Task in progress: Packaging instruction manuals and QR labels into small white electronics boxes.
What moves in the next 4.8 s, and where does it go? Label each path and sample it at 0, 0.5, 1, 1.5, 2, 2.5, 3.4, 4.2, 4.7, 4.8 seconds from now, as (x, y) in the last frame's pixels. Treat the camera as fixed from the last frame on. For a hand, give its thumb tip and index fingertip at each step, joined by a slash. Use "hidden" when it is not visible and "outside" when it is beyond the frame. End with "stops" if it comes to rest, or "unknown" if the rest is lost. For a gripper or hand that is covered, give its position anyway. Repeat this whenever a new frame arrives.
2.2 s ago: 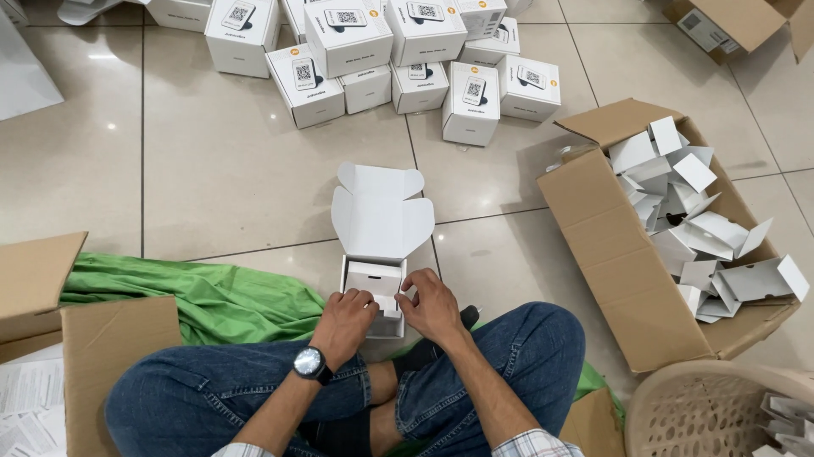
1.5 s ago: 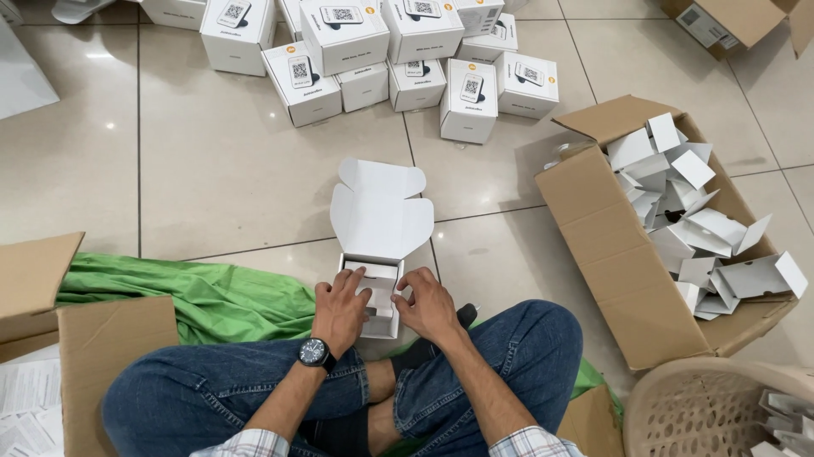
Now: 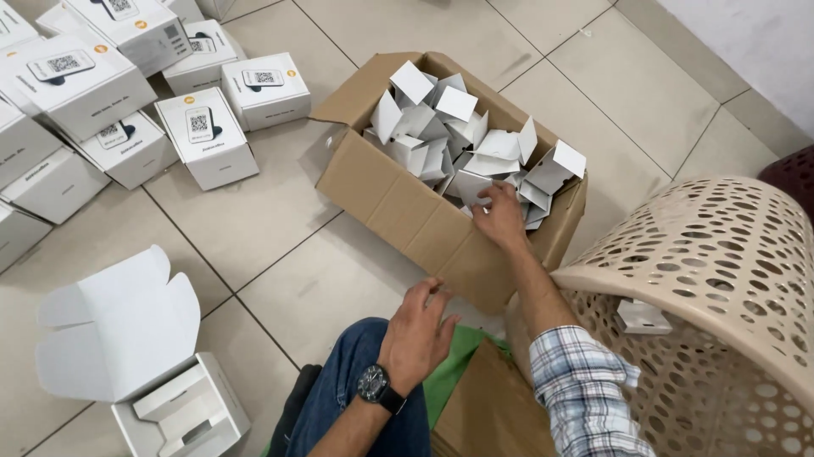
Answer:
white electronics box with QR-printed lid: (163, 387) (163, 387) (163, 387) (163, 387) (163, 387) (163, 387) (163, 387) (162, 410) (175, 404) (174, 406)
folded white cardboard insert: hidden hidden (480, 165) (346, 238) (100, 455) outside (160, 413) stops
left hand: (454, 320)/(448, 293) (455, 304)/(446, 285) (450, 311)/(441, 293) (361, 350)/(331, 307) outside/(136, 440) outside (131, 434)/(117, 408) (131, 454)/(95, 408) (142, 452)/(109, 406) (141, 451)/(105, 408)
right hand: (475, 205)/(481, 196) (454, 193)/(458, 190) (478, 157)/(493, 152) (407, 233)/(410, 223) outside outside/(167, 380) (181, 444)/(178, 377) (179, 450)/(177, 389) (182, 453)/(179, 387) (174, 451)/(178, 385)

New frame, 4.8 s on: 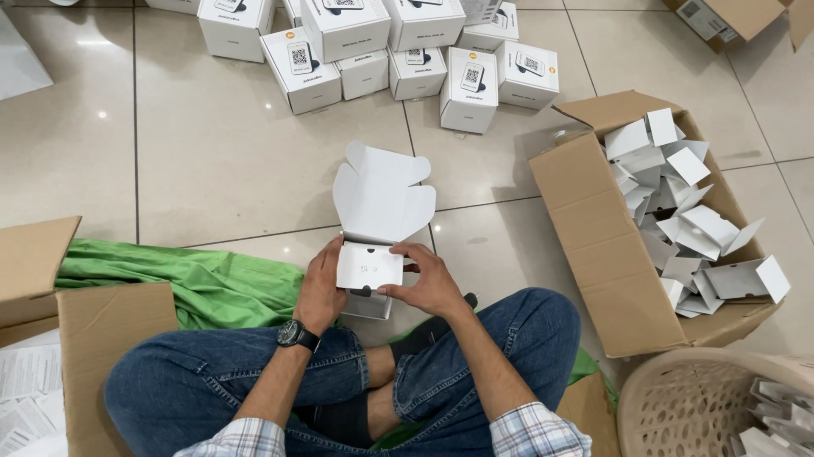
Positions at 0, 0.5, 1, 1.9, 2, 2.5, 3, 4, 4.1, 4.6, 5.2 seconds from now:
left hand: (339, 280)/(339, 236) (340, 280)/(336, 236) (335, 281)/(340, 237) (336, 281)/(338, 239) (335, 283)/(337, 238) (341, 297)/(351, 249) (347, 303)/(353, 250) (334, 290)/(341, 236) (334, 289)/(340, 236) (332, 293)/(339, 240) (347, 306)/(337, 242)

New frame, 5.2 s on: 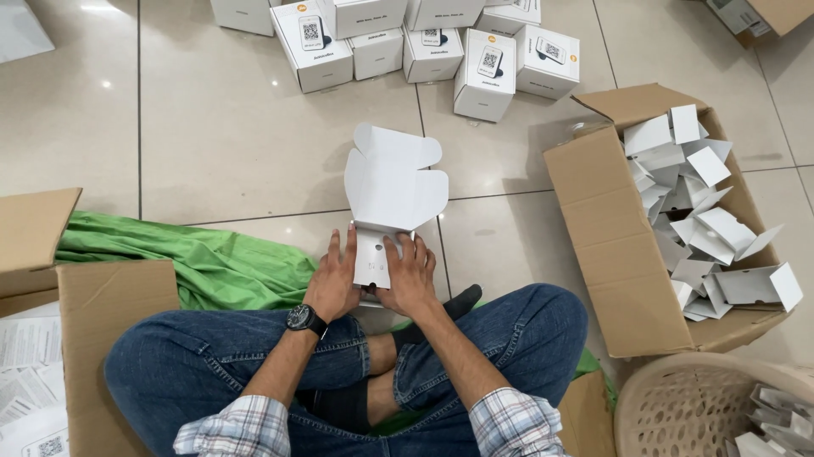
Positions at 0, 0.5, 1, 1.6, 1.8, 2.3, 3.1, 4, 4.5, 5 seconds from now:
folded white cardboard insert: (375, 259) (373, 256) (374, 253) (376, 245) (377, 245) (384, 243) hidden hidden hidden hidden
left hand: (356, 290)/(349, 225) (359, 282)/(344, 229) (355, 285)/(346, 227) (360, 279)/(352, 232) (360, 278)/(353, 232) (363, 268)/(355, 233) (360, 268)/(352, 229) (357, 259)/(350, 232) (358, 266)/(348, 214) (369, 273)/(354, 214)
right hand: (381, 288)/(389, 239) (383, 288)/(396, 236) (383, 281)/(406, 215) (385, 270)/(401, 216) (384, 271)/(400, 218) (402, 239)/(430, 212) (420, 225)/(418, 221) (433, 233)/(424, 221) (428, 230)/(417, 225) (435, 228)/(414, 214)

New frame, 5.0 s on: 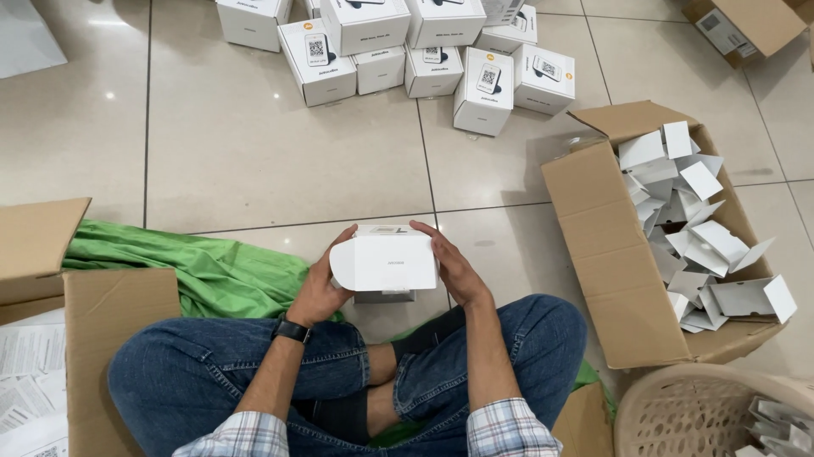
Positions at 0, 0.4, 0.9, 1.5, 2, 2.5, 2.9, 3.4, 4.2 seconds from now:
white electronics box with QR-printed lid: (385, 261) (384, 264) (379, 265) (378, 265) (381, 266) (378, 268) (369, 264) stops
left hand: (367, 282)/(353, 223) (364, 290)/(353, 227) (353, 274)/(339, 227) (356, 271)/(340, 226) (342, 269)/(341, 226) (343, 272)/(342, 226) (353, 278)/(341, 217) (348, 282)/(334, 218) (341, 286)/(345, 221)
right hand: (432, 238)/(411, 224) (427, 242)/(410, 228) (421, 241)/(404, 227) (387, 283)/(400, 226) (384, 265)/(396, 245) (375, 276)/(405, 229) (384, 326)/(409, 229) (383, 280)/(400, 217) (405, 286)/(402, 218)

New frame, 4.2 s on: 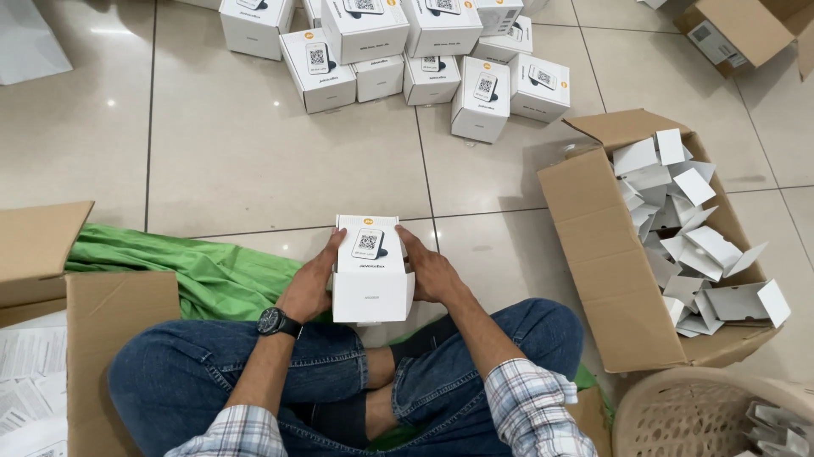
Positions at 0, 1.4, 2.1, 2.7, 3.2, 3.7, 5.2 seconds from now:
white electronics box with QR-printed lid: (370, 268) (365, 244) (371, 246) (377, 243) (372, 244) (369, 248) (368, 257)
left hand: (340, 289)/(344, 224) (328, 262)/(326, 218) (352, 268)/(333, 233) (354, 264)/(337, 227) (348, 259)/(335, 239) (340, 249)/(334, 252) (338, 242)/(335, 217)
right hand: (404, 290)/(400, 223) (411, 262)/(409, 213) (378, 294)/(412, 213) (372, 294)/(409, 221) (371, 291)/(416, 227) (372, 298)/(409, 220) (372, 299)/(407, 222)

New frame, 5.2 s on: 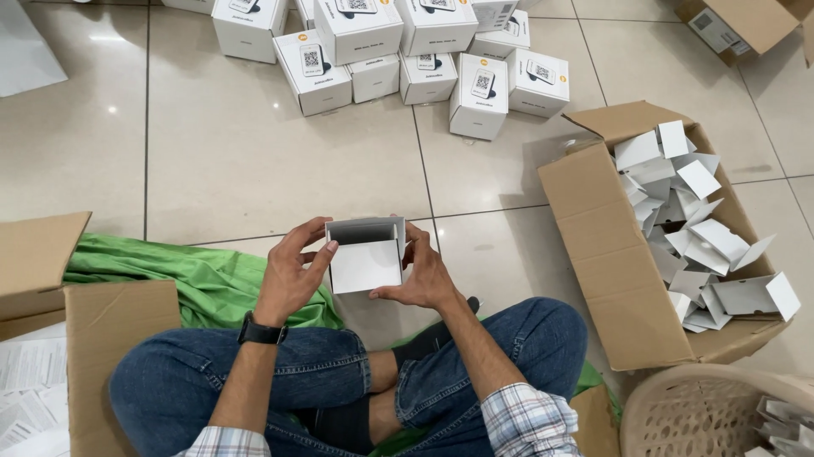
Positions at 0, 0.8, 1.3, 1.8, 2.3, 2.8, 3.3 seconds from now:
white electronics box with QR-printed lid: (365, 256) (364, 259) (363, 259) (363, 258) (363, 256) (370, 247) (364, 227)
left hand: (334, 242)/(331, 216) (332, 250)/(326, 222) (335, 269)/(327, 242) (339, 271)/(332, 243) (337, 272)/(338, 237) (344, 272)/(339, 232) (334, 277)/(318, 226)
right hand: (370, 298)/(404, 220) (369, 298)/(398, 221) (369, 294)/(389, 226) (372, 289)/(387, 226) (375, 287)/(392, 243) (380, 274)/(399, 253) (384, 284)/(390, 275)

